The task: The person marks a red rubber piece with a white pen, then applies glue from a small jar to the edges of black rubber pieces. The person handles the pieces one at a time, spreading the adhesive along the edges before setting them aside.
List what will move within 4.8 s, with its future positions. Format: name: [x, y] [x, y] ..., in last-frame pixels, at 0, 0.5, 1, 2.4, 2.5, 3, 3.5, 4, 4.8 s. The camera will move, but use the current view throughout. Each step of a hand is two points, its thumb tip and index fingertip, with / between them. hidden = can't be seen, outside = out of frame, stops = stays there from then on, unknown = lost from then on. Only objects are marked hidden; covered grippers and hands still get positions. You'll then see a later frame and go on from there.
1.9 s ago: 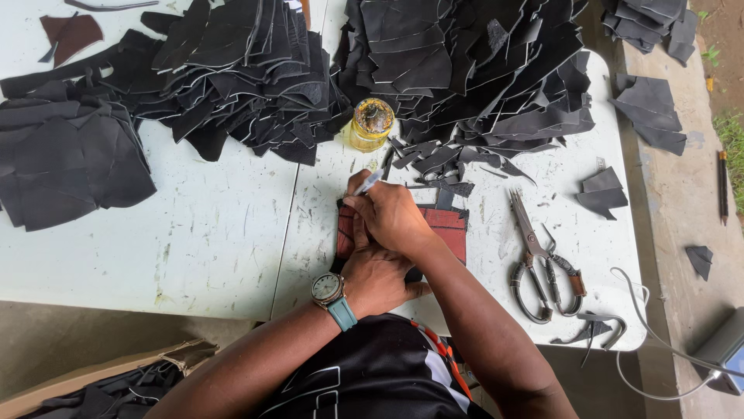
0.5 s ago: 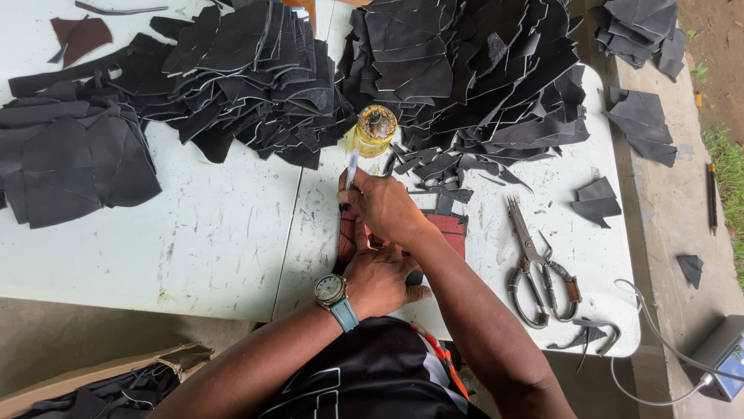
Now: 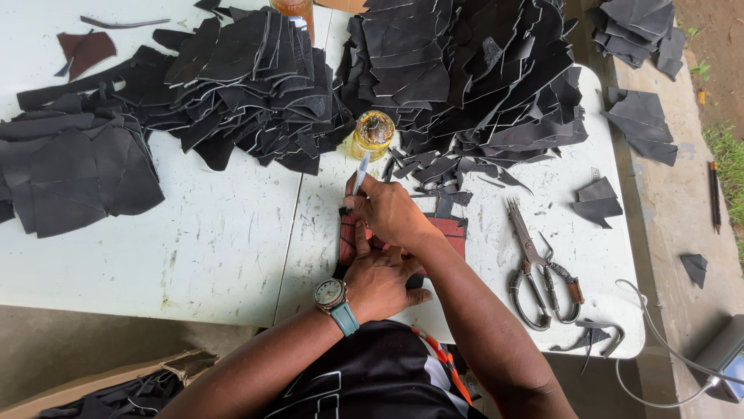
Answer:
white pen: [360, 176] [371, 171] [388, 173] [371, 180] [363, 170] [374, 171] [368, 179] [353, 176] [358, 175]
left hand: [431, 297]/[423, 252] [436, 294]/[439, 245] [424, 277]/[440, 250] [427, 281]/[436, 246] [424, 281]/[430, 255] [425, 278]/[427, 257] [426, 275]/[434, 251] [431, 273]/[430, 252] [423, 273]/[427, 250]
right hand: [348, 201]/[352, 194] [354, 191]/[358, 186] [372, 196]/[373, 194] [374, 206]/[375, 199] [364, 199]/[367, 192] [359, 194]/[359, 190] [349, 205]/[354, 195] [342, 205]/[346, 195] [351, 201]/[353, 193]

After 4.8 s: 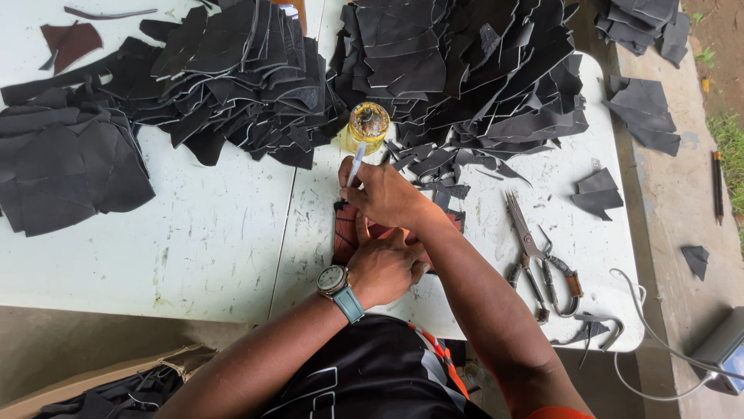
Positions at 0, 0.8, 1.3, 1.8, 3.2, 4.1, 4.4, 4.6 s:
white pen: [355, 168] [365, 164] [367, 166] [398, 170] [426, 171] [390, 182] [394, 166] [403, 165]
left hand: [421, 267]/[425, 244] [417, 272]/[426, 243] [424, 277]/[434, 239] [415, 277]/[423, 242] [421, 265]/[434, 230] [419, 270]/[441, 222] [436, 267]/[442, 221] [431, 268]/[437, 227]
right hand: [347, 195]/[349, 187] [355, 195]/[358, 186] [362, 197]/[363, 186] [380, 201]/[381, 191] [410, 201]/[413, 193] [401, 208]/[405, 193] [384, 196]/[388, 187] [389, 194]/[393, 186]

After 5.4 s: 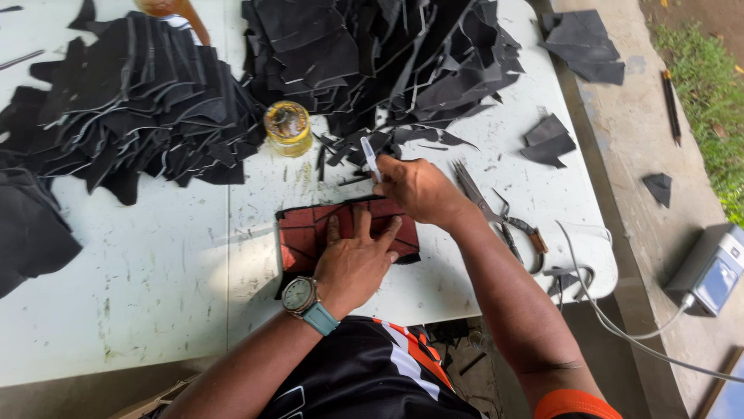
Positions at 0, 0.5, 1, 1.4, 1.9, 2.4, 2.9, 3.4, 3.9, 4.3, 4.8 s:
white pen: [372, 162] [369, 157] [375, 156] [369, 154] [423, 155] [436, 163] [435, 168] [432, 168] [436, 169] [435, 171] [445, 171]
left hand: [399, 254]/[399, 212] [397, 256]/[398, 214] [399, 254]/[399, 213] [397, 257]/[398, 218] [403, 254]/[396, 235] [404, 254]/[402, 214] stops
right hand: [377, 187]/[389, 179] [352, 190]/[358, 182] [355, 185]/[362, 182] [352, 187]/[356, 178] [401, 185]/[404, 178] [416, 184]/[420, 178] [416, 191]/[421, 189] [415, 190]/[419, 185] [416, 189]/[420, 185] [413, 189]/[419, 184] [422, 191]/[427, 188]

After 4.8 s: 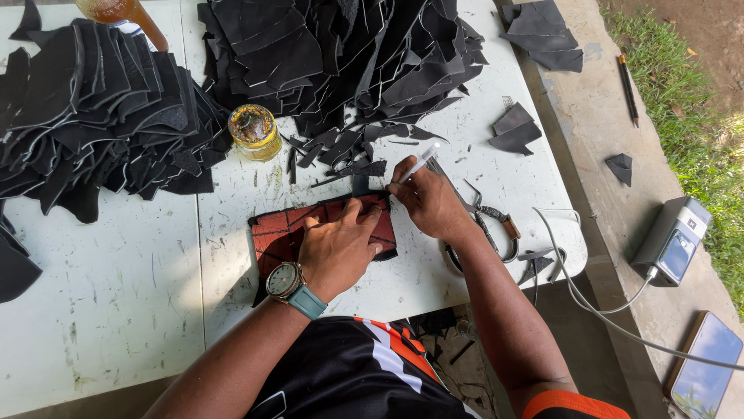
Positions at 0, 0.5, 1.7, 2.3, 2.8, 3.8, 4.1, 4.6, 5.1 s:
white pen: [415, 166] [411, 174] [416, 222] [396, 226] [412, 229] [411, 244] [409, 242] [424, 252] [397, 254]
left hand: [378, 250]/[373, 211] [379, 248]/[375, 207] [368, 250]/[375, 217] [370, 247]/[373, 222] [353, 246]/[375, 222] [354, 248]/[372, 224] [352, 249]/[372, 227] [331, 249]/[373, 225] [328, 254]/[370, 225]
right hand: [394, 187]/[399, 184] [392, 193]/[398, 187] [400, 242]/[404, 235] [389, 248]/[390, 237] [386, 251]/[389, 243] [380, 260]/[382, 250] [377, 261]/[380, 253] [407, 261]/[395, 252] [365, 269]/[370, 259]

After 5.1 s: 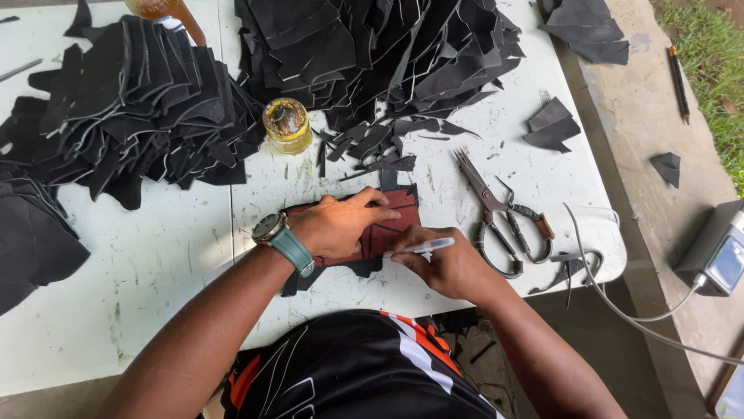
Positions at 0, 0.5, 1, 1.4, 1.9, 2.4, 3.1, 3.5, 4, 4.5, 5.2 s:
white pen: [422, 247] [421, 242] [382, 259] [416, 248] [356, 266] [357, 258] [335, 265] [395, 255] [396, 195] [285, 229] [286, 229]
left hand: [353, 245]/[395, 217] [333, 252]/[378, 225] [340, 247]/[368, 232] [320, 246]/[370, 233] [322, 248]/[369, 234] [322, 260]/[361, 234] [316, 263]/[362, 231] [311, 247]/[364, 234] [382, 273]/[360, 227] [400, 271]/[384, 258] [394, 273]/[383, 252]
right hand: [390, 261]/[395, 251] [386, 258]/[390, 252] [358, 271]/[360, 262] [383, 260]/[387, 253] [332, 275]/[335, 265] [333, 272]/[338, 264] [313, 277]/[318, 264] [368, 265]/[370, 255] [349, 215]/[349, 199] [286, 259]/[292, 250] [288, 253]/[298, 245]

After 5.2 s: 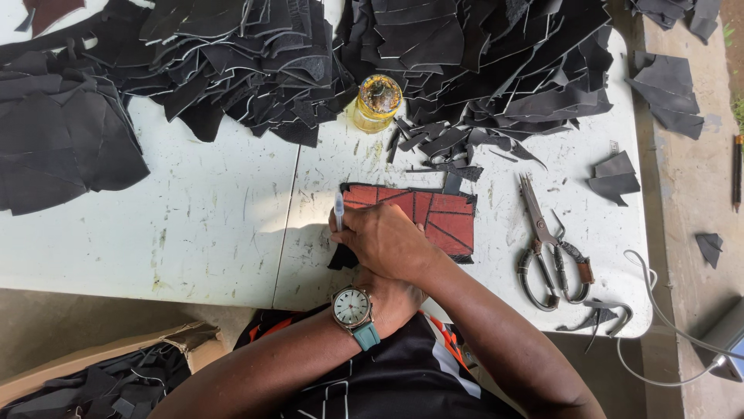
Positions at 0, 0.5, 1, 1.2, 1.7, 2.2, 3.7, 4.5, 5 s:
white pen: [338, 213] [364, 182] [356, 157] [353, 160] [353, 163] [360, 156] [453, 155] [504, 184] [512, 207]
left hand: [422, 284]/[414, 260] [426, 291]/[406, 259] [408, 266]/[413, 232] [409, 267]/[415, 237] [412, 262]/[418, 228] [414, 264]/[417, 231] [415, 254]/[442, 222] [434, 249]/[451, 216] [441, 251]/[454, 214]
right hand: [335, 238]/[344, 232] [350, 212]/[354, 206] [346, 185]/[349, 180] [345, 188]/[353, 182] [342, 187]/[347, 182] [354, 184]/[357, 178] [435, 190]/[436, 184] [478, 202]/[481, 201] [486, 213]/[487, 209]

